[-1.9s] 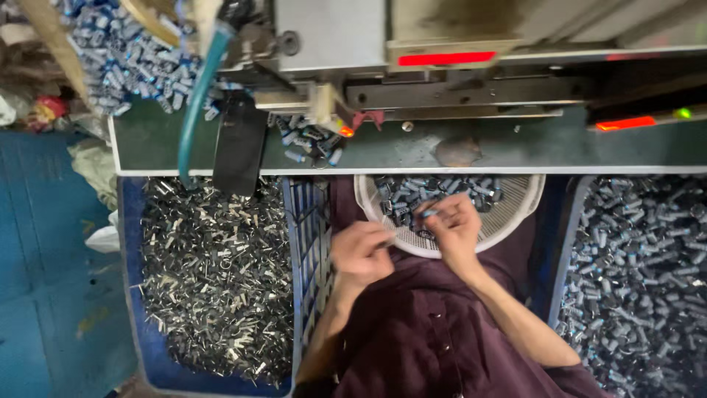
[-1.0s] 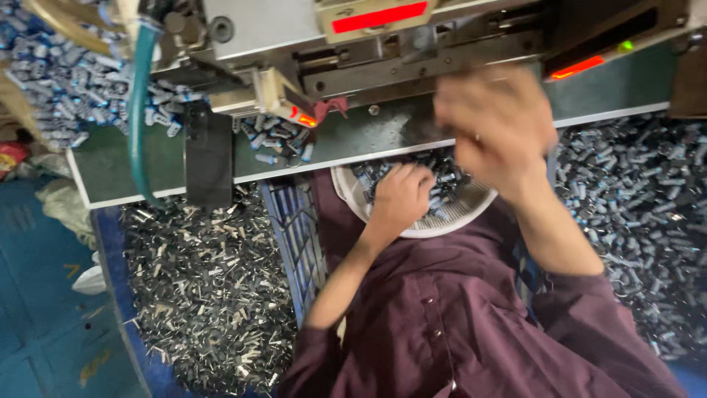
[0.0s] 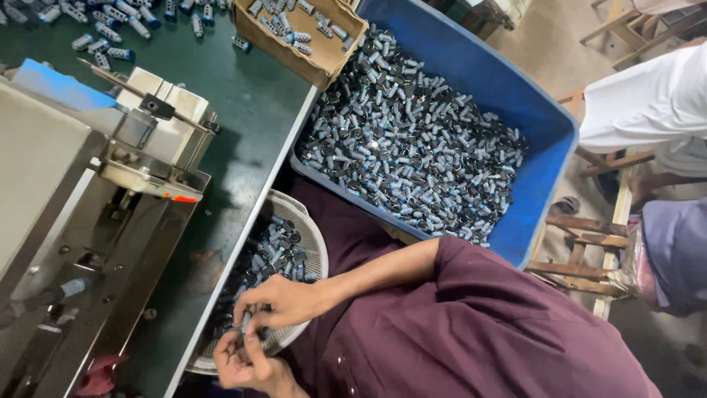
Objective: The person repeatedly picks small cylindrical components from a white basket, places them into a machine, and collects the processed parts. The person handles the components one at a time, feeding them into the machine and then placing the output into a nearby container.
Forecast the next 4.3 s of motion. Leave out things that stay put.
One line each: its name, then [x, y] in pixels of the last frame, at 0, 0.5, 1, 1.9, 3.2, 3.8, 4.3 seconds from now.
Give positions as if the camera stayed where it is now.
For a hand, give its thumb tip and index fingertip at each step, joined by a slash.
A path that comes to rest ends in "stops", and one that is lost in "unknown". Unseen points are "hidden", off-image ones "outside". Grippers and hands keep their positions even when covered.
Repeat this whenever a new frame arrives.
grey cylindrical component with blue tip: [245, 323] [193, 316] hidden hidden hidden hidden hidden
left hand: [250, 330]/[238, 331] [259, 334]/[250, 338] [269, 338]/[251, 331] [260, 317]/[252, 314] [274, 328]/[267, 324] [264, 313]/[254, 305] [269, 326]/[254, 330]
right hand: [251, 328]/[241, 319] [203, 302]/[188, 304] [130, 277]/[85, 273] [264, 300]/[252, 300] [230, 286]/[223, 301] [281, 299]/[262, 290] [280, 284]/[273, 271]

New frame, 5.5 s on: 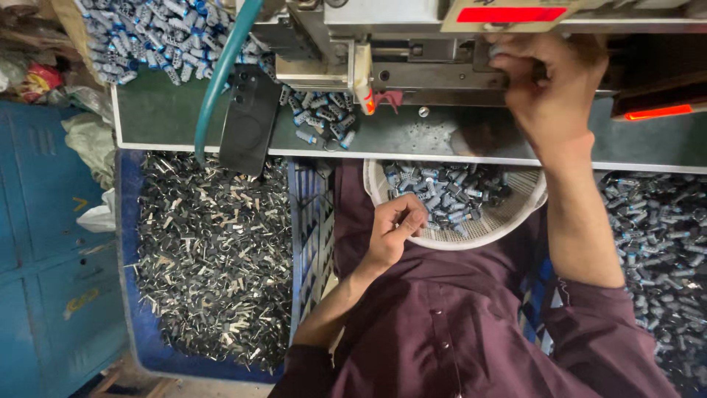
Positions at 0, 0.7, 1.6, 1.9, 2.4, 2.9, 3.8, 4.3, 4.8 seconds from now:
grey cylindrical component with blue tip: hidden [457, 203] [510, 47] [503, 52] [503, 52] hidden hidden hidden hidden
grey cylindrical component with blue tip: hidden hidden hidden hidden [453, 206] [467, 192] [504, 45] hidden hidden
grey cylindrical component with blue tip: hidden hidden hidden hidden hidden hidden hidden [436, 213] [450, 196]
small black insert with metal prongs: hidden hidden hidden hidden hidden hidden hidden [429, 214] [393, 216]
left hand: [420, 213]/[420, 226] [440, 214]/[436, 205] [422, 174]/[425, 156] [425, 163]/[431, 152] [443, 216]/[441, 207] [430, 223]/[432, 222] [396, 222]/[426, 229] [431, 223]/[424, 214] [400, 215]/[398, 204]
right hand: [501, 52]/[501, 55] [457, 207]/[474, 192] [509, 47]/[520, 52] [541, 128]/[524, 107] [456, 210]/[464, 194] [464, 194]/[479, 182] [514, 44]/[513, 42] [442, 215]/[440, 214] [444, 200]/[462, 190]

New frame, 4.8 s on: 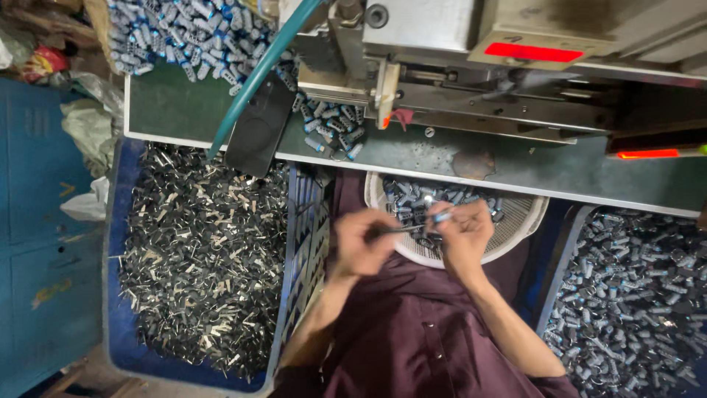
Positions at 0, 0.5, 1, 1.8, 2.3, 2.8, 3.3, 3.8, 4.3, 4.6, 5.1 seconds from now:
grey cylindrical component with blue tip: [442, 217] [512, 77] [507, 85] hidden hidden hidden hidden hidden hidden hidden hidden
grey cylindrical component with blue tip: hidden hidden hidden [446, 226] [434, 212] [470, 226] [486, 214] [514, 84] hidden hidden hidden
grey cylindrical component with blue tip: hidden hidden hidden hidden hidden hidden hidden hidden hidden [398, 241] [405, 221]
small black insert with metal prongs: hidden hidden hidden hidden hidden [448, 224] [428, 233] hidden hidden hidden hidden
left hand: [394, 230]/[393, 219] [440, 252]/[444, 238] [431, 203]/[433, 191] [437, 225]/[446, 219] [435, 217]/[439, 205] [456, 229]/[454, 217] [439, 237]/[439, 226] [416, 229]/[421, 225] [412, 231]/[414, 225] [405, 235]/[405, 231] [411, 227]/[411, 213]
right hand: [436, 220]/[454, 212] [534, 85]/[530, 86] [457, 226]/[437, 213] [451, 195]/[461, 187] [452, 214]/[453, 196] [470, 228]/[482, 221] [482, 212]/[500, 207] [516, 83]/[526, 81] [502, 153]/[502, 138] [417, 233]/[416, 226] [433, 223]/[438, 215]

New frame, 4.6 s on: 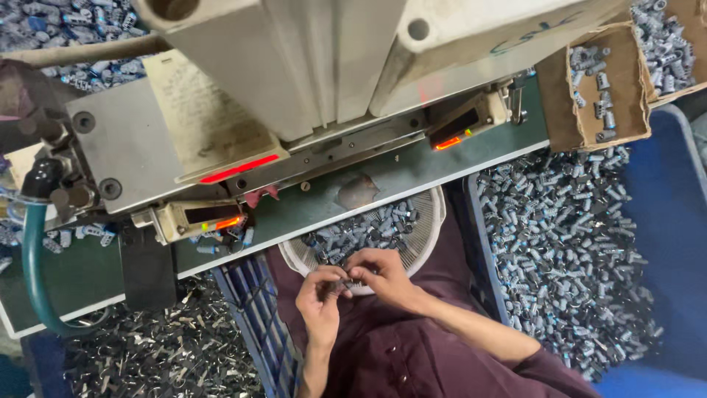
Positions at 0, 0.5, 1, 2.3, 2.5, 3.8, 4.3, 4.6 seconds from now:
grey cylindrical component with blue tip: [347, 280] [342, 261] [373, 229] [335, 119] [335, 119] hidden hidden hidden
grey cylindrical component with blue tip: hidden hidden hidden hidden hidden [366, 258] [355, 139] hidden
left hand: [339, 279]/[336, 277] [339, 270]/[333, 257] [240, 354]/[267, 350] [357, 239]/[354, 228] [347, 243]/[343, 232] [348, 289]/[351, 278] [340, 285]/[340, 278] [309, 280]/[326, 284]
right hand: [350, 270]/[345, 265] [354, 257]/[351, 251] [369, 240]/[373, 224] [395, 247]/[390, 244] [381, 245]/[377, 239] [372, 253]/[379, 238] [373, 154]/[358, 141] [333, 148]/[318, 136]

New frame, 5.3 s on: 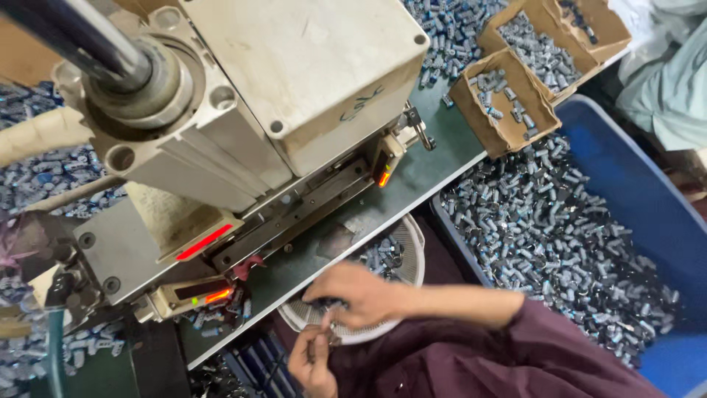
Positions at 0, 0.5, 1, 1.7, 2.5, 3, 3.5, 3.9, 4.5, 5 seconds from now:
grey cylindrical component with blue tip: [328, 320] [331, 312] [337, 296] hidden hidden hidden hidden hidden hidden hidden
grey cylindrical component with blue tip: hidden hidden hidden hidden hidden hidden [342, 313] [345, 316] [347, 298] [362, 312]
small black insert with metal prongs: hidden hidden hidden hidden hidden hidden hidden hidden [332, 321] [349, 328]
left hand: [323, 334]/[327, 335] [327, 324]/[322, 317] [326, 344]/[318, 332] [358, 321]/[359, 307] [357, 304]/[343, 273] [349, 308]/[346, 297] [338, 320]/[324, 309] [339, 321]/[337, 314] [337, 317]/[332, 319] [353, 321]/[340, 335]
right hand: [324, 308]/[313, 295] [339, 310]/[332, 302] [341, 295]/[344, 280] [297, 217]/[274, 196] [382, 284]/[371, 262] [392, 284]/[379, 274] [356, 310]/[346, 305] [348, 314]/[344, 300] [348, 299]/[348, 284] [357, 309]/[367, 296]

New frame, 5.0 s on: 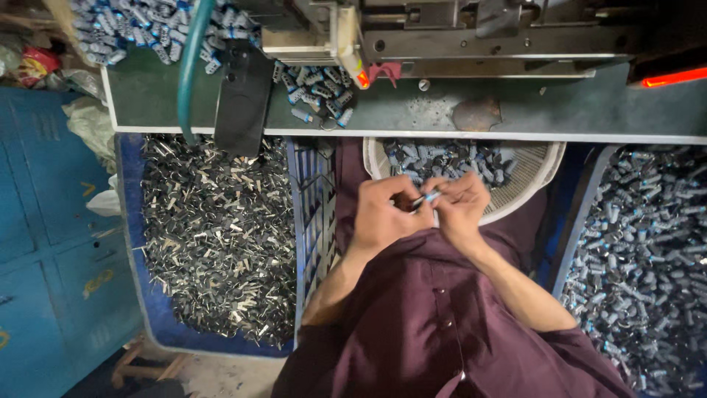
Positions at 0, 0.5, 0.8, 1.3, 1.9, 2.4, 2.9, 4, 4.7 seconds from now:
grey cylindrical component with blue tip: [431, 197] [473, 176] [507, 124] [490, 79] [467, 20] hidden hidden hidden hidden
grey cylindrical component with blue tip: hidden hidden hidden hidden [478, 172] [478, 173] [502, 24] hidden hidden
grey cylindrical component with blue tip: hidden hidden hidden hidden hidden hidden hidden [415, 186] outside
small black insert with metal prongs: [415, 203] [270, 231] hidden hidden hidden hidden hidden hidden hidden
left hand: [431, 202]/[411, 205] [290, 205]/[281, 207] [412, 209]/[410, 208] [428, 167]/[432, 166] [467, 173]/[471, 169] [454, 192]/[452, 183] [415, 185]/[424, 188] [403, 194]/[403, 191] [393, 188]/[403, 187]
right hand: [428, 191]/[448, 187] [468, 188]/[476, 166] [516, 101]/[507, 114] [507, 41]/[492, 13] [498, 177]/[491, 165] [474, 170]/[500, 165] [507, 37]/[503, 28] [412, 187]/[417, 177] [517, 7]/outside

